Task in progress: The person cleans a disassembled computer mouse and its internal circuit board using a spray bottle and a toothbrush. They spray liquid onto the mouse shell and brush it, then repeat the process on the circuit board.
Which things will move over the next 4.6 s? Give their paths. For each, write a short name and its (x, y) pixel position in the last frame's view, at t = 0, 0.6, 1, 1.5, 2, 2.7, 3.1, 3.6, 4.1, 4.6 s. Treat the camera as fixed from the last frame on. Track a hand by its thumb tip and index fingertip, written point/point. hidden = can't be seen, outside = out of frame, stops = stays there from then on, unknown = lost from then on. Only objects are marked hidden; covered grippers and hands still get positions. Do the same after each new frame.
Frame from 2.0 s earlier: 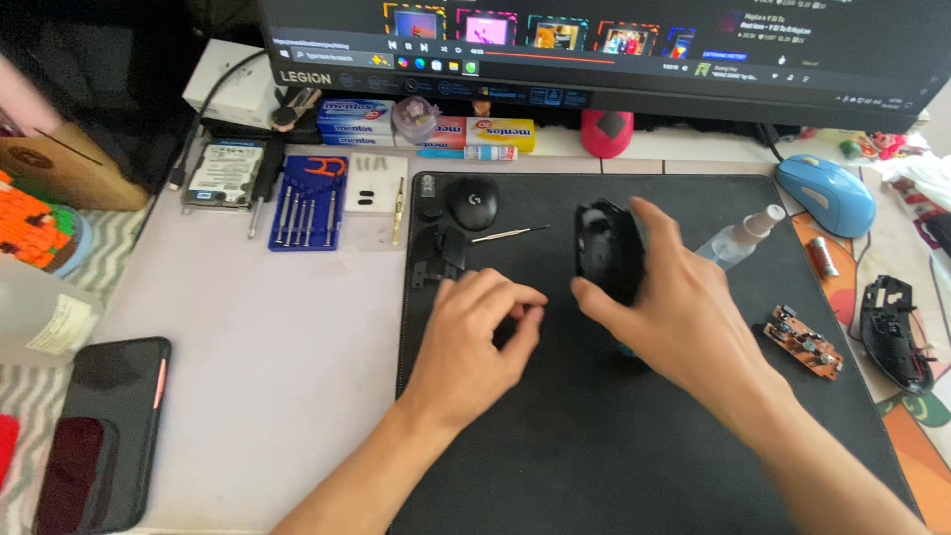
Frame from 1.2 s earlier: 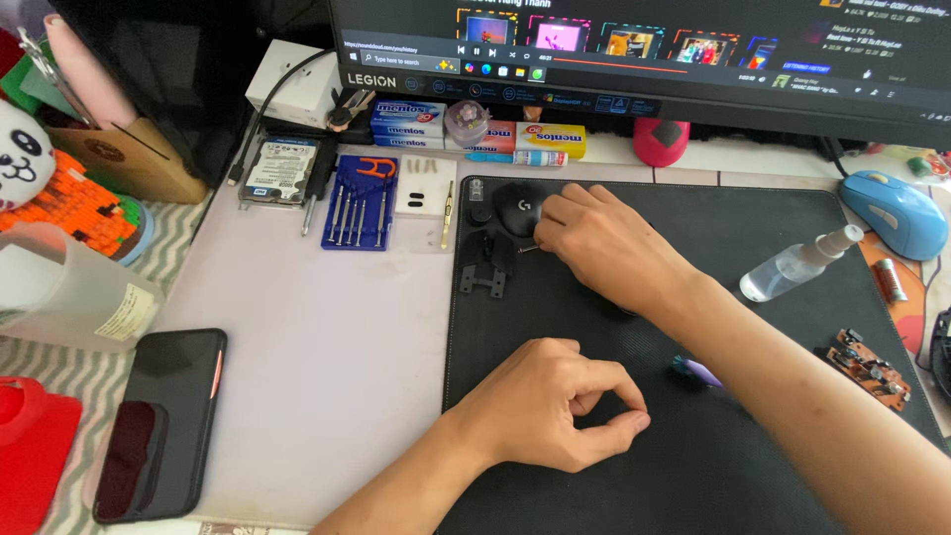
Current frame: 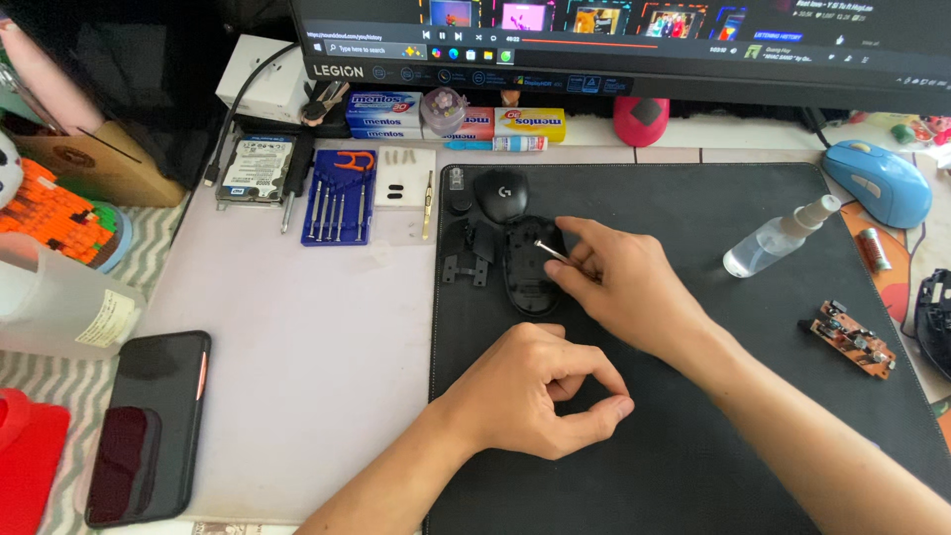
thin metal screwdriver: (559, 254) (621, 259) (712, 350) outside outside outside outside stops
orange mouse circuit board: (853, 339) (853, 339) (853, 339) (853, 339) (853, 339) (860, 342) (769, 370) (673, 403) (658, 401) (659, 409)
left hand: (625, 409)/(615, 407) (620, 384)/(617, 378) (644, 372)/(657, 368) (647, 372)/(656, 372) (648, 382)/(656, 387) (646, 382)/(648, 386) (655, 380)/(670, 364) (673, 414)/(677, 350) (685, 443)/(696, 353) (667, 471)/(693, 352)
right hand: (554, 270)/(554, 227) (603, 286)/(603, 247) (717, 361)/(704, 365) (941, 458)/outside outside (881, 369)/(906, 324) (814, 398)/(812, 355) (705, 406)/(681, 368) (674, 442)/(698, 377) (827, 343)/(818, 326)

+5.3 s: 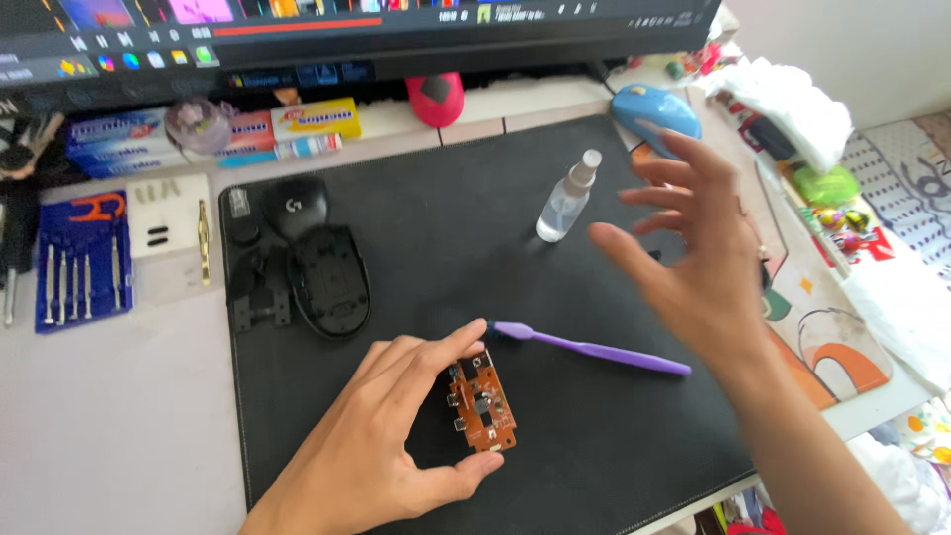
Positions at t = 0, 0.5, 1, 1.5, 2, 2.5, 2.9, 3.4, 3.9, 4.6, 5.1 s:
orange mouse circuit board: (481, 401) (464, 391) (471, 386) (468, 393) (463, 396) (463, 396) (463, 396) (463, 396) (461, 401) (467, 421) (469, 419)
purple toothbrush: (591, 349) (590, 346) (662, 303) (659, 313) (656, 323) stops
clear spray bottle: (568, 198) (568, 198) (568, 198) (575, 249) (564, 379) (551, 366) (641, 445) (612, 411) (624, 424) (623, 455) (621, 452)
left hand: (493, 466)/(483, 326) (479, 451)/(463, 319) (487, 447)/(470, 313) (486, 455)/(464, 314) (467, 417)/(445, 311) (377, 392)/(428, 311) (384, 402)/(434, 314) (464, 459)/(471, 331) (484, 447)/(480, 330) (509, 459)/(482, 341) (500, 456)/(485, 347)
right hand: (593, 231)/(664, 142) (580, 356)/(586, 349) (617, 271)/(684, 180) (565, 247)/(597, 167) (525, 410)/(502, 330) (525, 389)/(501, 330) (606, 477)/(578, 410) (584, 436)/(553, 372) (588, 450)/(563, 385) (589, 481)/(564, 412) (586, 477)/(561, 407)

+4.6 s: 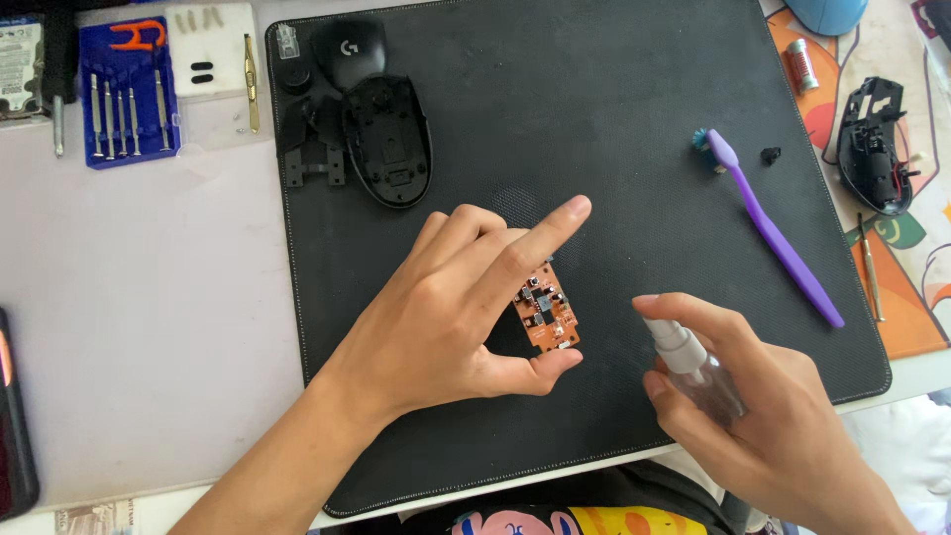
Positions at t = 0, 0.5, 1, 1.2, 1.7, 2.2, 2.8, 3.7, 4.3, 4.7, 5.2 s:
orange mouse circuit board: (542, 305) (545, 302) (550, 285) (551, 279) (534, 287) (520, 263) (540, 271) stops
purple toothbrush: (771, 229) (771, 229) (771, 229) (771, 229) (771, 229) (771, 229) (734, 238) (661, 246) (655, 246) (653, 262) (658, 263)
clear spray bottle: (694, 369) (692, 364) (712, 348) (809, 215) (726, 31) (700, 52) stops
left hand: (579, 352)/(576, 214) (568, 347)/(580, 221) (567, 334)/(568, 203) (559, 330)/(566, 195) (539, 352)/(536, 173) (496, 328)/(535, 173) (545, 338)/(545, 177) (537, 326)/(537, 176) stops
right hand: (657, 387)/(641, 314) (653, 383)/(638, 309) (666, 366)/(665, 281) (752, 246)/(791, 139) (675, 63)/outside (747, 195)/(781, 159) (716, 238)/(708, 227) (646, 245)/(639, 247) (640, 245)/(638, 248) (639, 263)/(637, 266) (645, 261)/(640, 268)

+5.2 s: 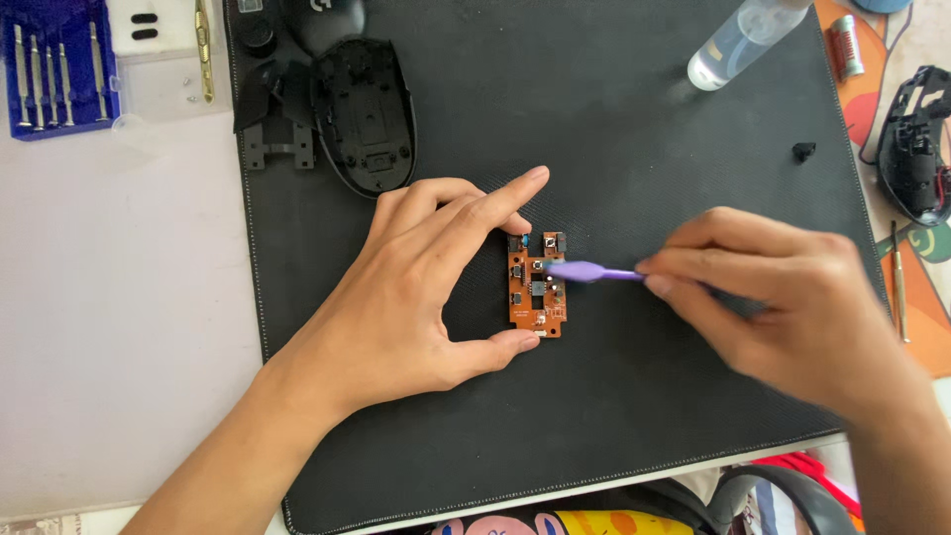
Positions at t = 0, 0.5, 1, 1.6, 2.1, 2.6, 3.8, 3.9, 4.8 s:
purple toothbrush: (669, 279) (675, 281) (679, 284) (667, 275) (661, 271) (649, 260) (681, 278) (680, 279) (668, 273)
left hand: (528, 344)/(540, 178) (528, 346)/(540, 180) (529, 347)/(538, 179) (527, 343)/(538, 180) (526, 347)/(537, 183) (527, 345)/(538, 181) (532, 343)/(548, 235) (531, 339)/(536, 274) (535, 339)/(537, 271)
right hand: (653, 275)/(647, 282) (655, 280)/(654, 284) (668, 287)/(660, 291) (650, 272)/(648, 275) (648, 270)/(644, 277) (634, 259)/(632, 260) (665, 274)/(661, 271) (665, 276)/(660, 273) (654, 270)/(645, 277)

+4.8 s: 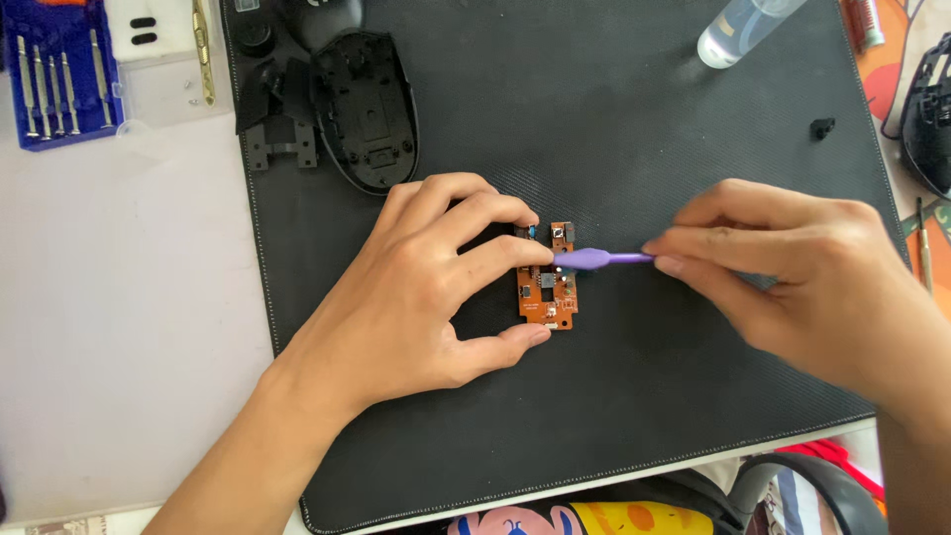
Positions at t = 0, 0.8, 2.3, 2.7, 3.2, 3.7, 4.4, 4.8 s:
purple toothbrush: (681, 260) (687, 264) (635, 384) (664, 389) (639, 369) (662, 385) (672, 368) (668, 373)
left hand: (544, 332)/(544, 263) (542, 332)/(553, 215) (561, 339)/(549, 217) (569, 353)/(553, 219) (566, 352)/(544, 237) stops
right hand: (666, 258)/(657, 265) (676, 257)/(676, 269) (617, 373)/(643, 407) (651, 394)/(661, 395) (635, 373)/(630, 355) (649, 383)/(658, 391) (659, 373)/(656, 367) (656, 378)/(658, 377)

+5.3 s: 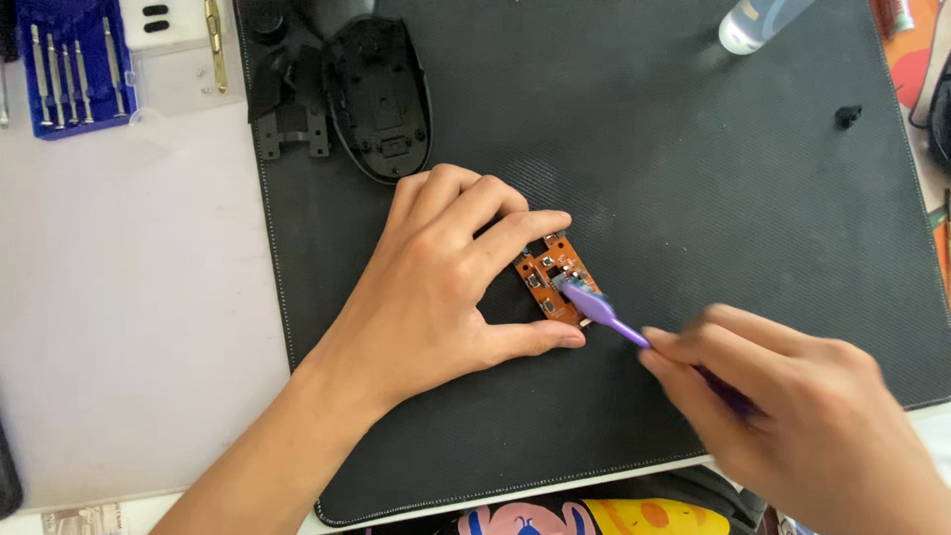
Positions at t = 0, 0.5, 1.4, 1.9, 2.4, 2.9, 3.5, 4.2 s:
purple toothbrush: (666, 358) (652, 348) (655, 314) (675, 324) (765, 348) (653, 363) (640, 358) (658, 356)
left hand: (581, 341)/(564, 220) (583, 340)/(564, 219) (582, 342)/(564, 216) (583, 338)/(567, 217) (580, 323)/(520, 252) (562, 307)/(557, 253) stops
right hand: (657, 359)/(662, 365) (642, 351)/(650, 360) (645, 314)/(642, 325) (668, 329)/(669, 341) (757, 348)/(741, 305) (648, 365)/(669, 399) (624, 346)/(648, 383) (646, 347)/(657, 374)

